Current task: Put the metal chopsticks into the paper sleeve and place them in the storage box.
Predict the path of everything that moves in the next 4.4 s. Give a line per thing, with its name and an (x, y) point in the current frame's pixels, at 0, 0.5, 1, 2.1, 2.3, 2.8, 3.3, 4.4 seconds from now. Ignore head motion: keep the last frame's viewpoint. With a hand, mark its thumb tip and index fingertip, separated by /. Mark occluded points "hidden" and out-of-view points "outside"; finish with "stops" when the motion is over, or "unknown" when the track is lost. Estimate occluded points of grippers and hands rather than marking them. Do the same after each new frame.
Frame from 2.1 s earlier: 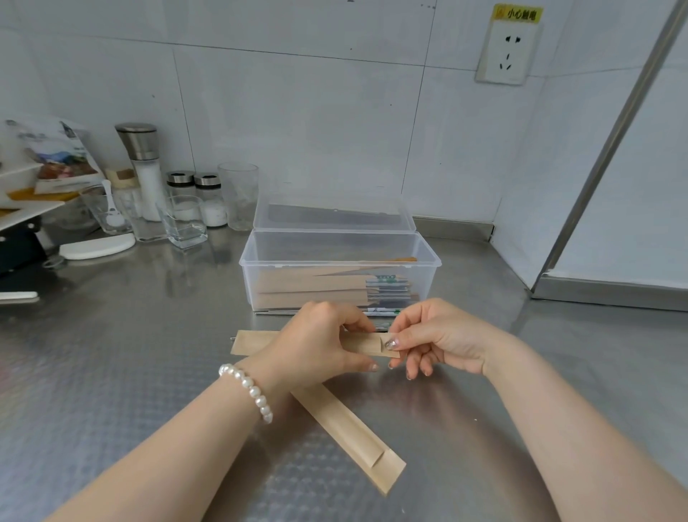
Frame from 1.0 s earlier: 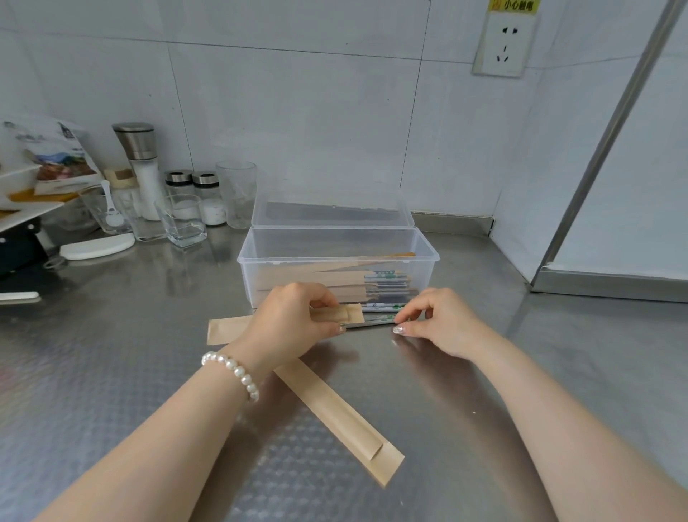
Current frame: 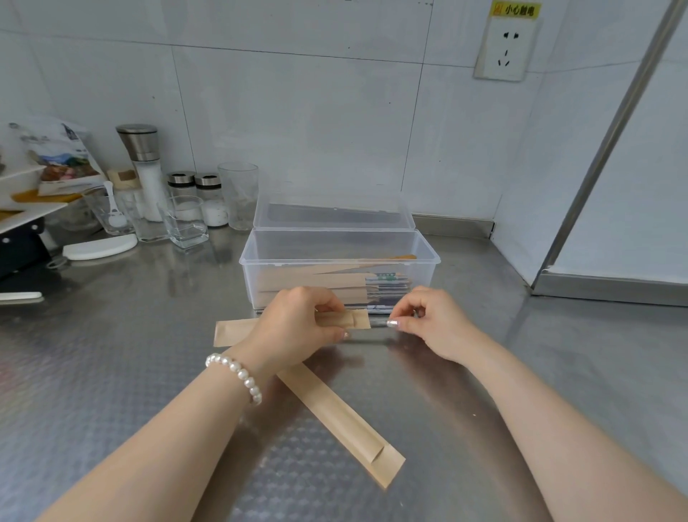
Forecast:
metal chopstick: (349, 324) (443, 278) (446, 289) (374, 310) (374, 308) (374, 311) stops
metal chopstick with green print: hidden (350, 328) (350, 328) (350, 328) (350, 328) (351, 329) (380, 294) (412, 290)
right hand: (391, 323)/(392, 323) (537, 247)/(519, 262) (535, 245)/(519, 263) (402, 304)/(394, 310) (405, 281)/(394, 294) (392, 328)/(391, 323) (452, 261)/(453, 264) (480, 254)/(476, 269)

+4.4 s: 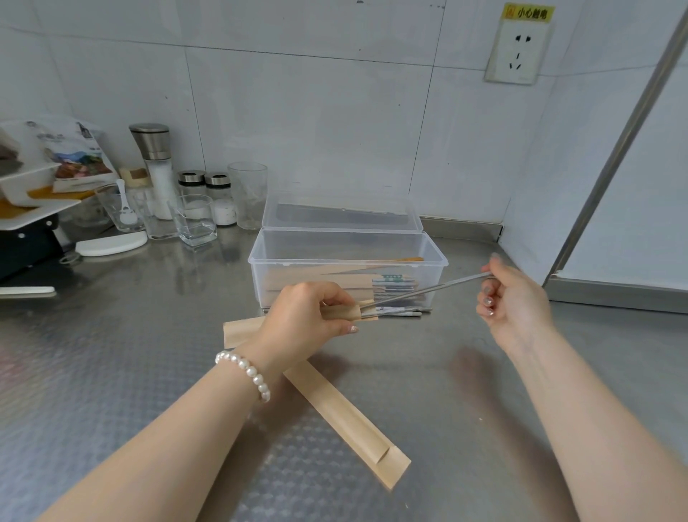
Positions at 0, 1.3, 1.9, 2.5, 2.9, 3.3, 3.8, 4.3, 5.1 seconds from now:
brown paper sleeve: (301, 323) (307, 323) (333, 289) (329, 257) (329, 253) (331, 263) (327, 272) hidden hidden
brown paper sleeve: (345, 418) (345, 418) (345, 418) (345, 418) (345, 418) (345, 418) (345, 418) (338, 405) (357, 335)
metal chopstick: (381, 314) (384, 312) (411, 282) (384, 247) (384, 242) (377, 254) hidden hidden hidden
metal chopstick with green print: (419, 292) (384, 305) (412, 276) (382, 241) (382, 237) (375, 250) hidden hidden hidden
left hand: (357, 327)/(353, 306) (363, 320)/(354, 304) (242, 216)/(305, 242) (234, 223)/(285, 241) (230, 224)/(280, 240) (234, 226)/(283, 242) (268, 233)/(292, 250) (339, 289)/(336, 301) (365, 348)/(364, 321)
right hand: (488, 257)/(485, 272) (405, 297)/(402, 301) (437, 263)/(424, 271) (408, 221)/(398, 234) (410, 220)/(400, 230) (397, 221)/(396, 250) (397, 219)/(391, 222) (343, 419)/(349, 406) (400, 333)/(397, 320)

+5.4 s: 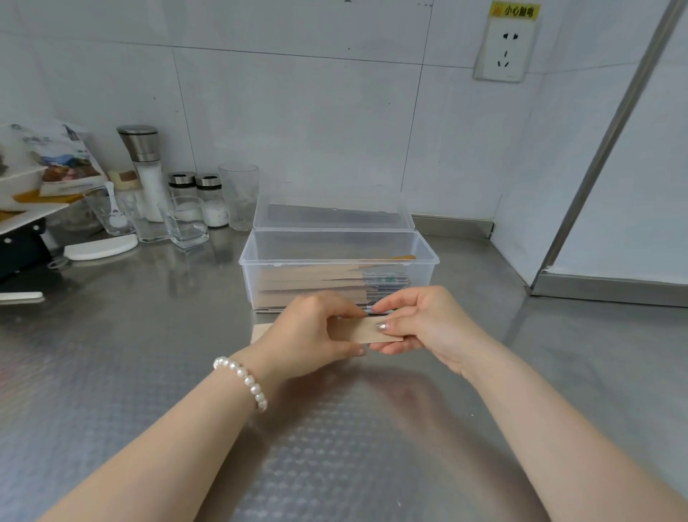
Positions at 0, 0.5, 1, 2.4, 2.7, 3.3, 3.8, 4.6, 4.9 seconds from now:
brown paper sleeve: (328, 333) (320, 330) (295, 323) stops
metal chopstick with blue print: hidden hidden (346, 313) (445, 292) (424, 297) (374, 305) stops
metal chopstick with green print: (341, 309) (341, 309) (341, 309) (341, 309) (341, 309) (341, 309) (346, 318) (353, 330) (352, 323)
left hand: (367, 348)/(369, 309) (367, 345)/(368, 310) (347, 328)/(344, 304) stops
right hand: (379, 331)/(373, 315) (373, 330)/(368, 318) (395, 314)/(387, 309) (540, 264)/(518, 277) (508, 263)/(490, 276) (405, 284)/(395, 296) (406, 274)/(388, 294) (389, 322)/(387, 313) (396, 319)/(394, 318)

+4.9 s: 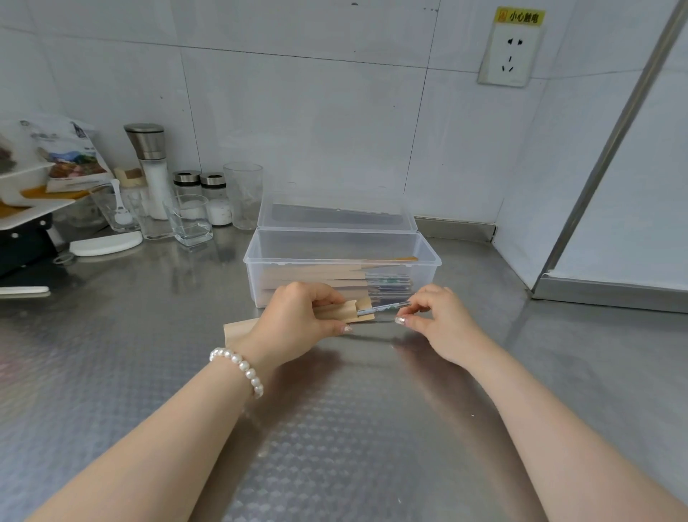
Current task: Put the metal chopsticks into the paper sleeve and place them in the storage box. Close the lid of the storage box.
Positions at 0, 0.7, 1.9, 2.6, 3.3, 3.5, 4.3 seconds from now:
brown paper sleeve: (299, 323) (299, 322) (298, 321) (302, 320) (338, 255) (324, 268) (328, 266)
metal chopstick with blue print: (375, 310) (375, 310) (374, 309) (377, 308) (404, 243) (386, 258) hidden
metal chopstick with green print: (355, 323) (446, 283) (374, 303) (377, 302) (404, 236) (386, 252) hidden
left hand: (349, 326)/(346, 302) (351, 328)/(345, 303) (350, 325)/(346, 300) (358, 321)/(348, 291) (272, 250)/(262, 229) (273, 250)/(261, 230) (254, 245)/(260, 237)
right hand: (398, 319)/(396, 318) (530, 261)/(527, 259) (402, 287)/(412, 293) (404, 291)/(406, 292) (431, 224)/(435, 227) (409, 240)/(414, 242) (437, 241)/(433, 258)

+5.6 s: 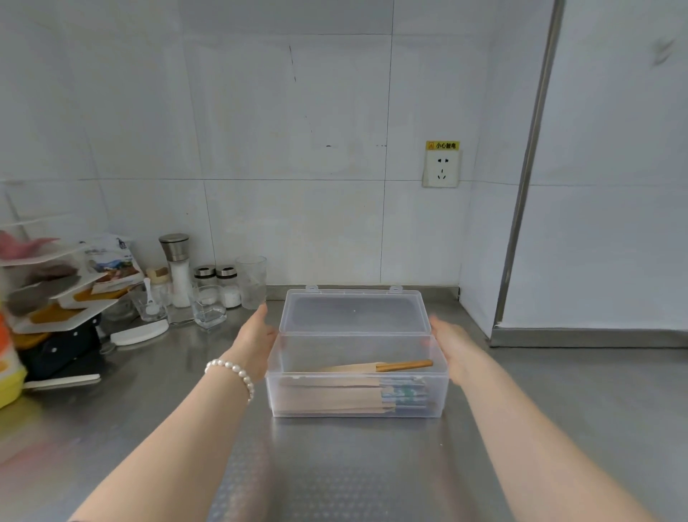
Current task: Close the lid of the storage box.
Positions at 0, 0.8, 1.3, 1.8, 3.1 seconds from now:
left hand: (268, 305)/(281, 332) (277, 304)/(289, 319) (300, 358)/(282, 334) (302, 371)/(283, 334) (326, 366)/(335, 343)
right hand: (425, 315)/(413, 330) (430, 302)/(416, 323) (419, 363)/(417, 359) (410, 368)/(413, 362) (402, 361)/(392, 344)

